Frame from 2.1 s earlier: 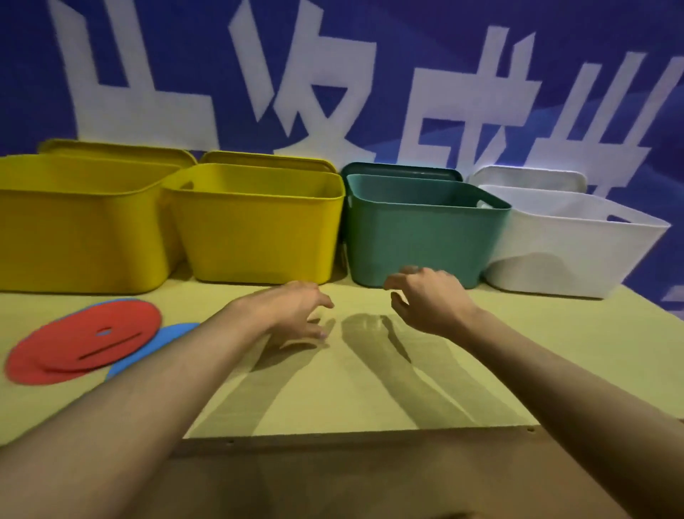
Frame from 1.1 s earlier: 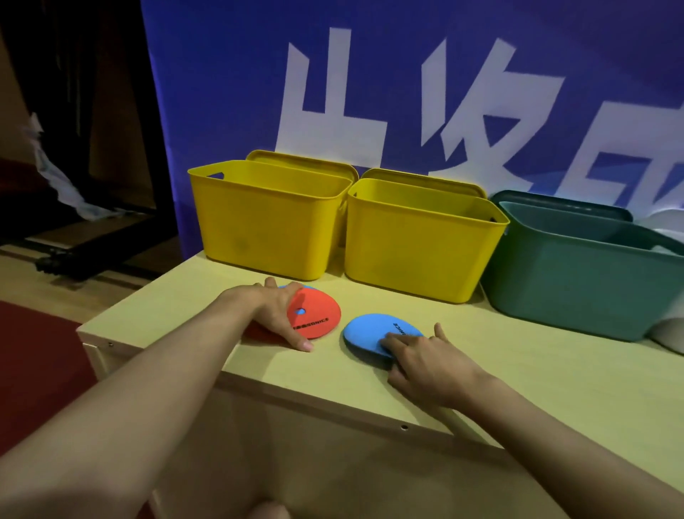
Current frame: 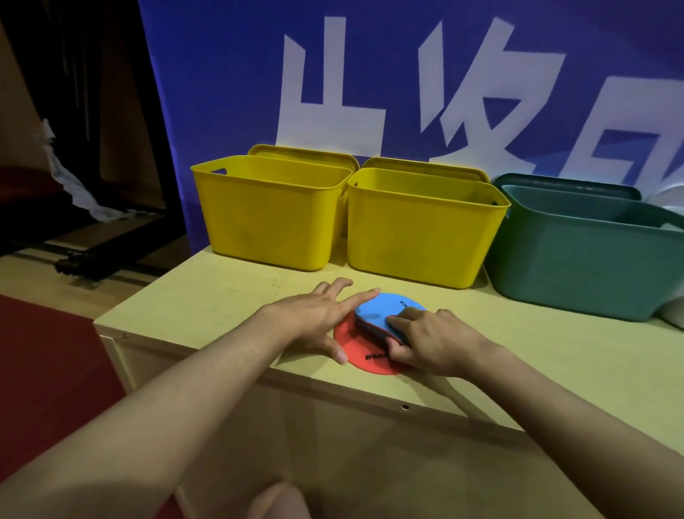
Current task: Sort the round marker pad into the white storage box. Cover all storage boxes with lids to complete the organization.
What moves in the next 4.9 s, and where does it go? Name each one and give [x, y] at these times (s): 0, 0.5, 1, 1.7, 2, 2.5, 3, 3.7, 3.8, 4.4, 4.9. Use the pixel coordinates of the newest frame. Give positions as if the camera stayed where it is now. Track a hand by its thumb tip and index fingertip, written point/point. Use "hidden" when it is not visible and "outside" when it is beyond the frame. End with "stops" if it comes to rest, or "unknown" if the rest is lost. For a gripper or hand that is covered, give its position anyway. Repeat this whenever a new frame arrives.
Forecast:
red round marker pad: [366, 348] [387, 353] [426, 353] outside outside outside outside outside hidden hidden hidden
blue-topped stack of round marker pads: [390, 317] [401, 321] [519, 343] outside outside hidden hidden hidden hidden hidden hidden
left hand: [341, 362]/[376, 288] [382, 364]/[365, 289] [425, 343]/[445, 305] [670, 229]/outside outside outside outside [644, 241]/[627, 246] [585, 243]/[568, 248] [419, 134]/[413, 155] outside/[352, 4]
right hand: [386, 339]/[394, 326] [417, 347]/[405, 323] [546, 371]/[522, 334] outside outside outside outside outside outside [481, 192]/[473, 176] [456, 60]/[442, 50]

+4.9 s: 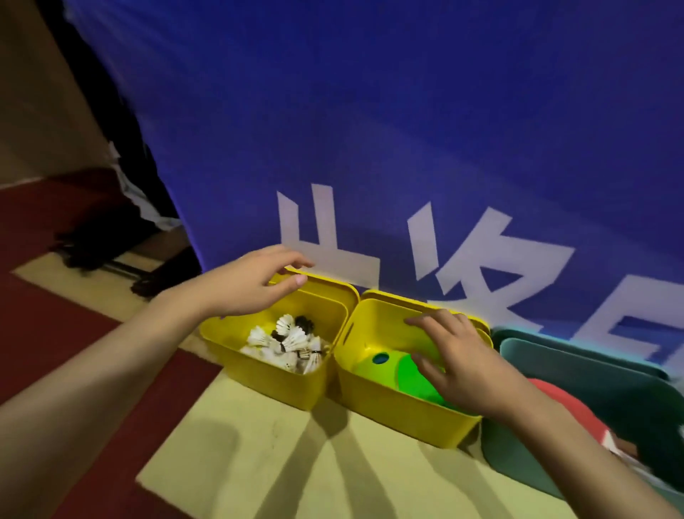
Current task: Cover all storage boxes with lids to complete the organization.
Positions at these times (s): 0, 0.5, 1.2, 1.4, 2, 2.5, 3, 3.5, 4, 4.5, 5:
yellow box lid: [323, 287] [323, 287] [293, 272] [293, 276] [276, 256] [265, 299] [274, 318] [269, 321] [279, 326] [276, 334] [283, 337]
left hand: [309, 274]/[314, 266] [210, 249]/[226, 239] [240, 265]/[248, 253] [247, 272]/[254, 259] [237, 258]/[241, 231] [228, 309]/[248, 298] [224, 345]/[251, 322] [219, 349]/[244, 314] [221, 357]/[238, 319] [224, 359]/[243, 311] [227, 352]/[239, 306]
right hand: [409, 353]/[404, 315] [323, 294]/[329, 268] [326, 299]/[335, 278] [327, 299]/[335, 282] [319, 276]/[316, 265] [287, 344]/[290, 329] [291, 381]/[282, 353] [278, 385]/[271, 359] [275, 386]/[292, 352] [279, 400]/[308, 358] [288, 400]/[325, 362]

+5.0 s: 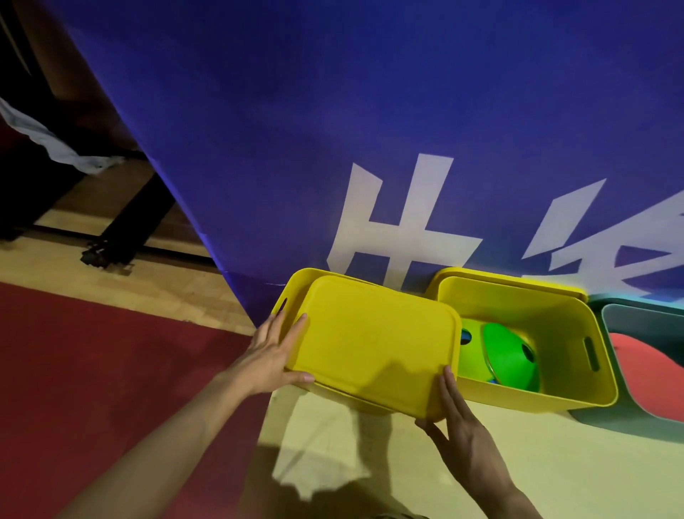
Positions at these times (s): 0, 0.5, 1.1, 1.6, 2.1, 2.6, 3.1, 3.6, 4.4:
yellow box lid: [374, 346] [351, 330] [342, 330] [344, 331] [347, 325] stops
left hand: [314, 378]/[302, 313] [284, 325]/[266, 295] [261, 330]/[269, 314] [265, 355]/[269, 319] [285, 366]/[273, 321] [285, 369]/[276, 322] [272, 350]/[280, 323] [276, 352]/[269, 312] [330, 356]/[328, 320]
right hand: [416, 429]/[442, 374] [408, 392]/[419, 357] [412, 376]/[419, 347] [384, 404]/[414, 352] [394, 401]/[414, 352] [395, 400]/[417, 352] [404, 385]/[418, 347] [401, 383]/[418, 343] [400, 368]/[407, 356]

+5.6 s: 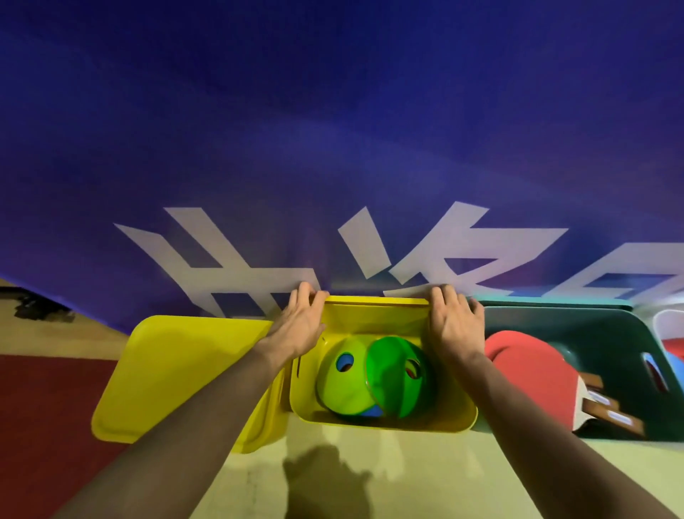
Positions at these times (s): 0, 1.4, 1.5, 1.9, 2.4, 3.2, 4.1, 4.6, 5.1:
yellow box lid: [376, 301] [380, 317] [381, 331] [385, 366] [384, 366] [383, 360] stops
left hand: [325, 324]/[325, 292] [297, 331]/[325, 295] [305, 347]/[328, 320] [319, 410]/[338, 392] [321, 422]/[337, 376] [319, 410]/[344, 385] [317, 421]/[322, 365] [321, 422]/[310, 363] [324, 420]/[310, 362]
right hand: [440, 312]/[435, 302] [464, 329]/[462, 303] [464, 351]/[460, 323] [449, 425]/[448, 401] [446, 432]/[446, 401] [437, 425]/[430, 383] [435, 433]/[424, 388] [429, 424]/[427, 373] [427, 423]/[420, 383]

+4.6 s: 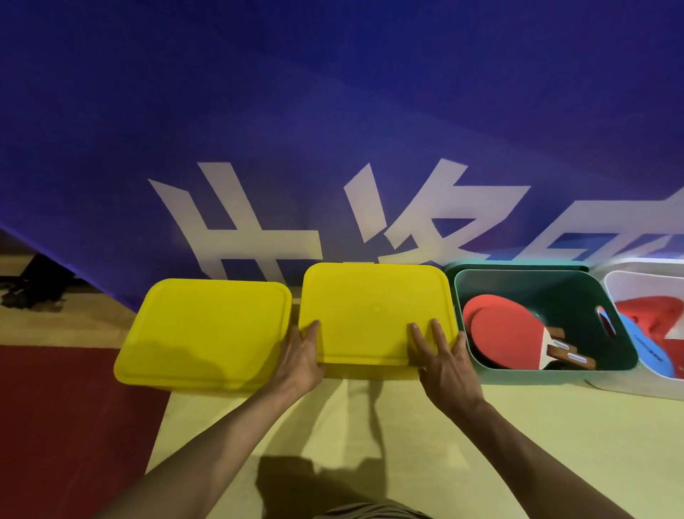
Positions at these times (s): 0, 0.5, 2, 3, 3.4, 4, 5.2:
left hand: [324, 368]/[314, 317] [327, 365]/[314, 317] [314, 347]/[311, 272] [315, 349]/[324, 270] [259, 389]/[280, 301] [205, 369]/[253, 317] [480, 352]/[464, 298]
right hand: [418, 367]/[416, 323] [416, 366]/[410, 333] [413, 354]/[410, 282] [418, 339]/[404, 273] [367, 349]/[361, 304] [343, 377]/[335, 336] [573, 287]/[565, 257]

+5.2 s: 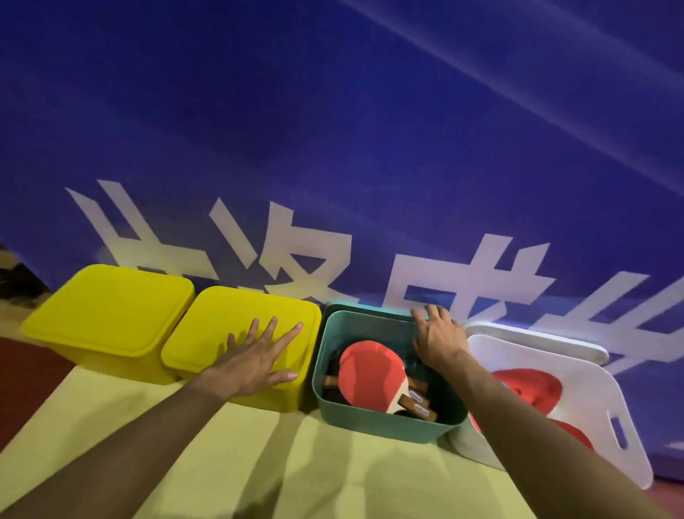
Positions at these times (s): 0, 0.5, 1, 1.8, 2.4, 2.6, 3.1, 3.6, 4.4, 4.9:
teal box lid: [379, 309] [383, 311] [388, 304] [399, 345] [395, 362] stops
left hand: [297, 374]/[298, 324] [302, 367]/[305, 324] [318, 367]/[328, 322] [349, 377]/[363, 340] [325, 398]/[363, 374] [323, 399]/[359, 369] [353, 398]/[361, 359] [349, 397]/[359, 363] [323, 397]/[360, 372] [319, 396]/[359, 375]
right hand: [417, 336]/[417, 309] [423, 325]/[416, 310] [433, 311]/[428, 303] [439, 386]/[438, 375] [439, 423]/[430, 412] [421, 426]/[426, 386] [433, 430]/[433, 380] [434, 412]/[439, 387] [438, 422]/[438, 394] [440, 422]/[439, 392]

